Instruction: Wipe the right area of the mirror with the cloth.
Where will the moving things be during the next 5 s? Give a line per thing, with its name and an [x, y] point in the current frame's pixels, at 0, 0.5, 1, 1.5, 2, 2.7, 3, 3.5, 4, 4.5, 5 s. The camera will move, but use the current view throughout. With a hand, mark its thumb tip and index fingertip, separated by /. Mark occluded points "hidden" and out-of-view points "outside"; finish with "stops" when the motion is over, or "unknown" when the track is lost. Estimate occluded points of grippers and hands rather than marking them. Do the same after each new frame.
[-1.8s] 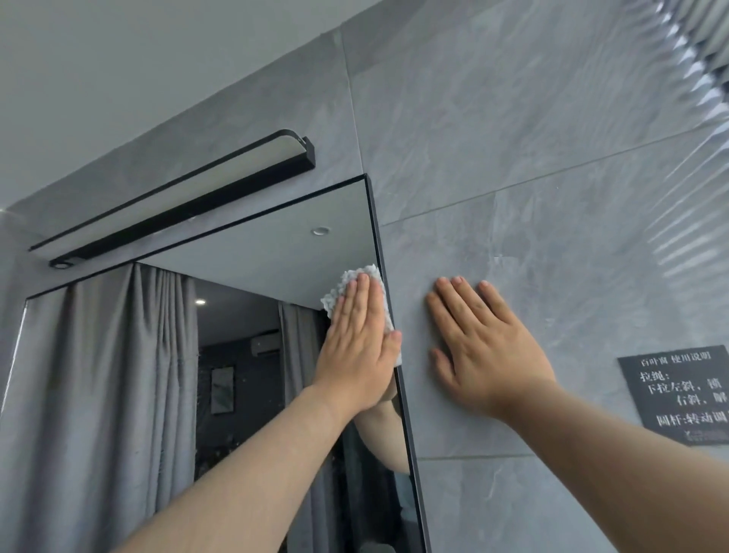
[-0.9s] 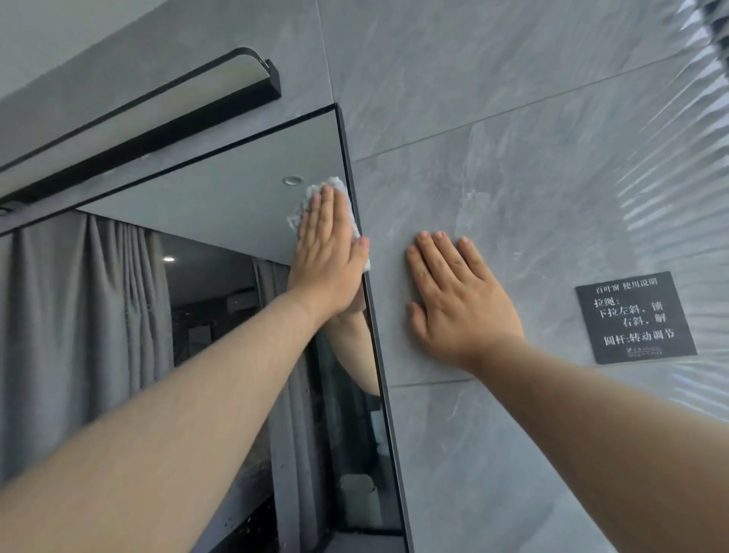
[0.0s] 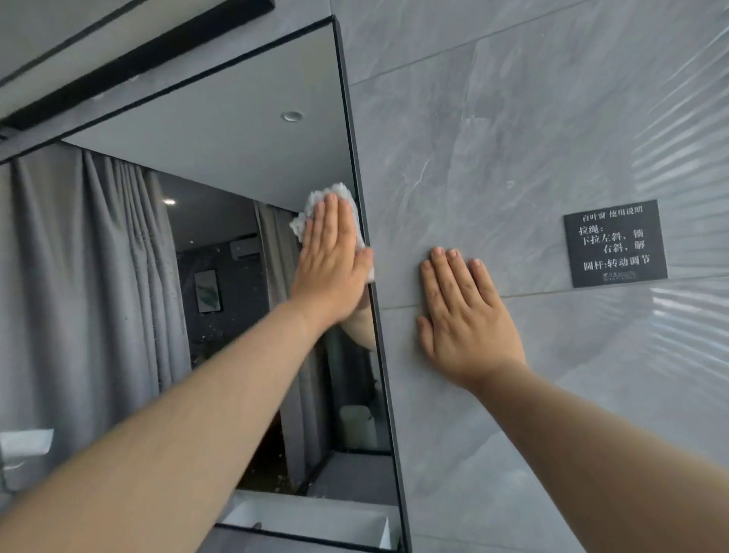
white-gray cleaning cloth: [331, 220] [338, 346] [341, 374] [331, 286] [361, 427] [357, 431] [372, 504] [341, 458] [345, 496] [275, 499] [337, 476]
left hand: [361, 244]/[333, 197] [374, 375]/[338, 326] [358, 397]/[341, 348] [359, 304]/[327, 263] [399, 438]/[340, 407] [398, 437]/[338, 415] [407, 496]/[346, 487] [376, 463]/[319, 433] [379, 530]/[346, 481] [277, 497]/[241, 488] [360, 509]/[338, 455]
right hand: [426, 311]/[435, 259] [430, 340]/[441, 285] [428, 341]/[441, 285] [429, 340]/[441, 285] [430, 342]/[441, 285] [429, 343]/[440, 286] [435, 361]/[444, 305] [439, 375]/[446, 319] stops

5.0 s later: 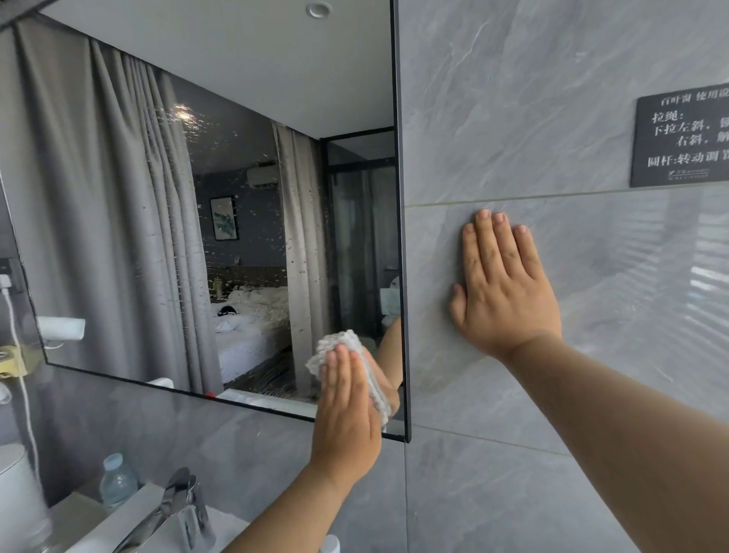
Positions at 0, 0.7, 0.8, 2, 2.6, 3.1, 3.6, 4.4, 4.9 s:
white-gray cleaning cloth: [347, 367] [273, 376] [280, 372] [254, 330] [356, 234] [261, 191] [263, 187] [258, 190] [349, 158]
left hand: [366, 397]/[350, 349] [275, 373]/[239, 366] [285, 371]/[249, 360] [247, 323]/[217, 313] [389, 278]/[379, 225] [287, 195]/[251, 166] [290, 193]/[253, 164] [267, 193]/[240, 165] [372, 189]/[366, 145]
right hand: [461, 278]/[477, 220] [459, 278]/[476, 220] [460, 278]/[478, 220] [461, 278]/[477, 221] [470, 268]/[475, 216] [441, 183]/[450, 121] [441, 181]/[450, 119] stops

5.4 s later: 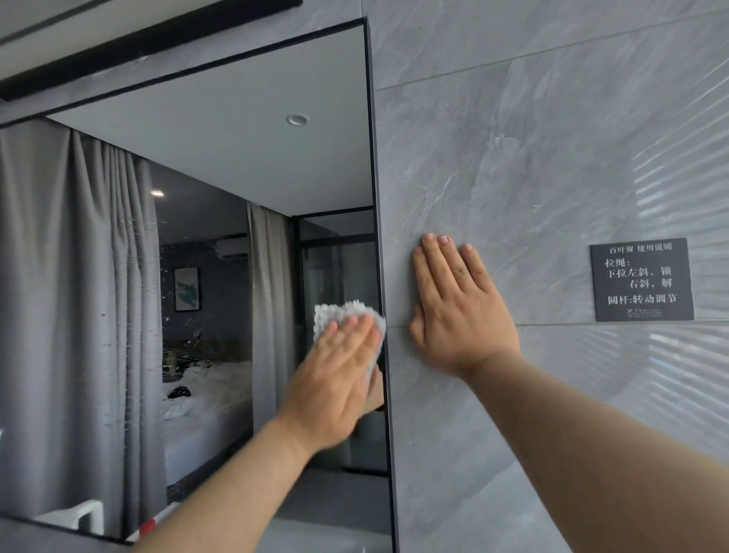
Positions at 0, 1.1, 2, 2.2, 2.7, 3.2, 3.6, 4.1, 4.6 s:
white-gray cleaning cloth: [350, 330] [342, 124] [350, 197] [352, 184] [360, 397] [308, 283] [311, 366] [339, 512] [334, 459]
left hand: [368, 365]/[378, 322] [357, 138]/[353, 92] [366, 211]/[365, 154] [366, 202]/[357, 159] [373, 438]/[375, 382] [312, 304]/[305, 252] [323, 392]/[305, 338] outside/[336, 500] [364, 467]/[308, 446]
right hand: [417, 304]/[426, 251] [421, 305]/[428, 252] [421, 302]/[427, 250] [420, 303]/[428, 249] [426, 325]/[431, 270] [427, 348]/[433, 294] [429, 356]/[435, 301] [435, 397]/[438, 340] [435, 399]/[438, 340]

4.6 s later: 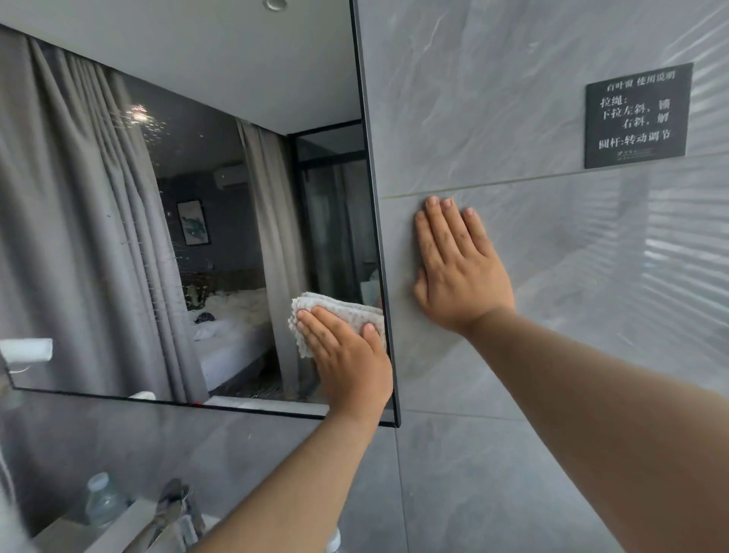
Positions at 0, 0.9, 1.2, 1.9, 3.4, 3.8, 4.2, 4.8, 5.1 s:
white-gray cleaning cloth: [337, 323] [347, 371] [356, 404] [279, 351] [285, 373] [271, 357] [249, 345] [343, 280] [269, 316]
left hand: [364, 325]/[314, 316] [376, 388]/[334, 367] [373, 411]/[334, 398] [289, 340]/[243, 344] [286, 388]/[272, 365] [247, 370]/[259, 366] [228, 347]/[238, 354] [370, 299]/[359, 292] [278, 312]/[267, 311]

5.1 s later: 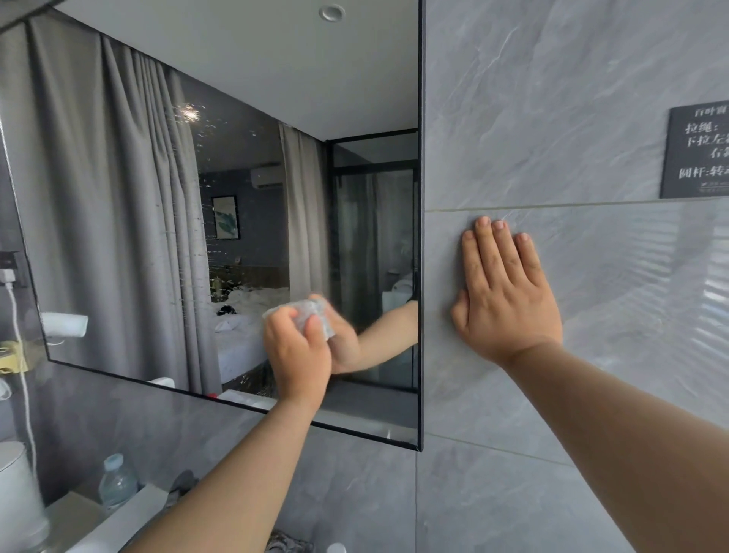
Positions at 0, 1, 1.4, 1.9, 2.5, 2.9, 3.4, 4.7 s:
white-gray cleaning cloth: [300, 319] [315, 378] [236, 380] [345, 404] [266, 370] [293, 298] [296, 261] [330, 217]
left hand: [309, 316]/[298, 313] [327, 409]/[322, 375] [238, 391]/[231, 380] [360, 427]/[363, 433] [264, 369]/[254, 370] [284, 301]/[258, 287] [301, 275]/[287, 243] [335, 247]/[328, 197]
right hand: [465, 285]/[476, 228] [456, 293]/[478, 228] [454, 293]/[478, 228] [455, 293]/[478, 228] [456, 294]/[478, 228] [458, 295]/[479, 228] [458, 297]/[478, 229] [462, 187]/[466, 128]

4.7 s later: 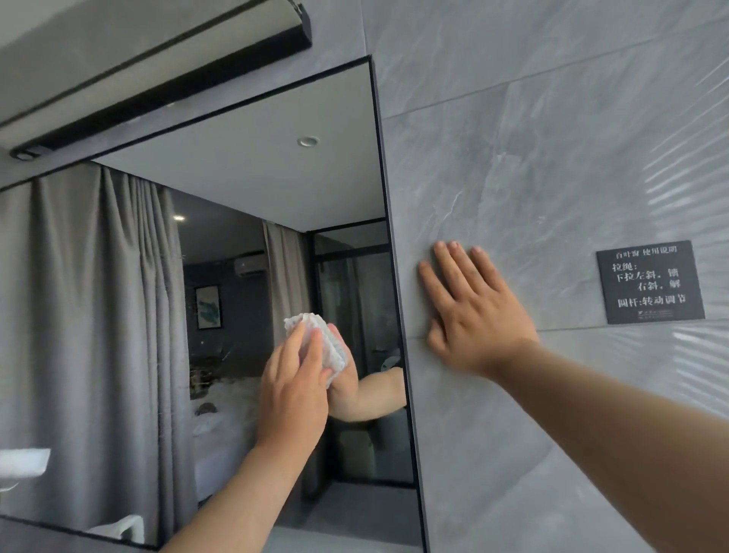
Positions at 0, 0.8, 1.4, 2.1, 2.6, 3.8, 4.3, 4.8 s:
white-gray cleaning cloth: [318, 344] [312, 219] [377, 378] [337, 228] [339, 213] [346, 273] [313, 272] [245, 280]
left hand: [324, 373]/[315, 327] [318, 229]/[313, 200] [377, 413]/[390, 377] [340, 244]/[339, 211] [349, 230]/[344, 199] [350, 294]/[353, 262] [315, 295]/[319, 259] [250, 286]/[240, 256]
right hand: [437, 315]/[433, 263] [435, 318]/[432, 263] [434, 317]/[433, 262] [432, 318]/[432, 264] [414, 237]/[413, 195] [414, 253]/[419, 205] stops

